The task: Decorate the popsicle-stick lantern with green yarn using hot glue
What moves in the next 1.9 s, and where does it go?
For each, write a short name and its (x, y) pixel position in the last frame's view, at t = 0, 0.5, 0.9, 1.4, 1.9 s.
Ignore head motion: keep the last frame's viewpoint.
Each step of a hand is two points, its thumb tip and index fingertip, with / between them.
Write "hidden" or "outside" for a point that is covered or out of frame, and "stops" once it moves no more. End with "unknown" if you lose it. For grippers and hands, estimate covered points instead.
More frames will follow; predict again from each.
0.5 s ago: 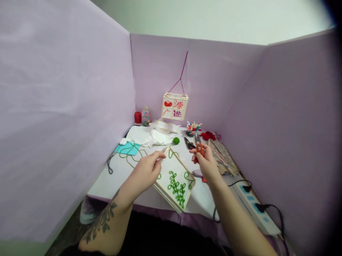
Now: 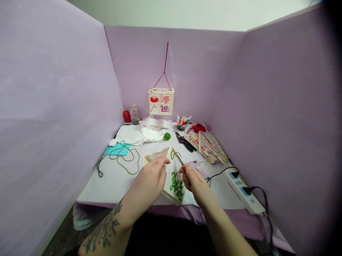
popsicle-stick lantern with green yarn: (169, 176) (176, 181) (177, 182) (172, 179) (161, 178)
small red-handled scissors: (182, 164) (189, 167) (188, 167) (190, 162) (170, 150)
left hand: (163, 167)/(170, 162) (173, 176)/(182, 171) (174, 175)/(182, 173) (166, 170)/(174, 167) (143, 162)/(148, 159)
right hand: (186, 166)/(180, 173) (191, 169)/(185, 174) (189, 169)/(185, 172) (189, 166)/(187, 166) (173, 146)/(173, 145)

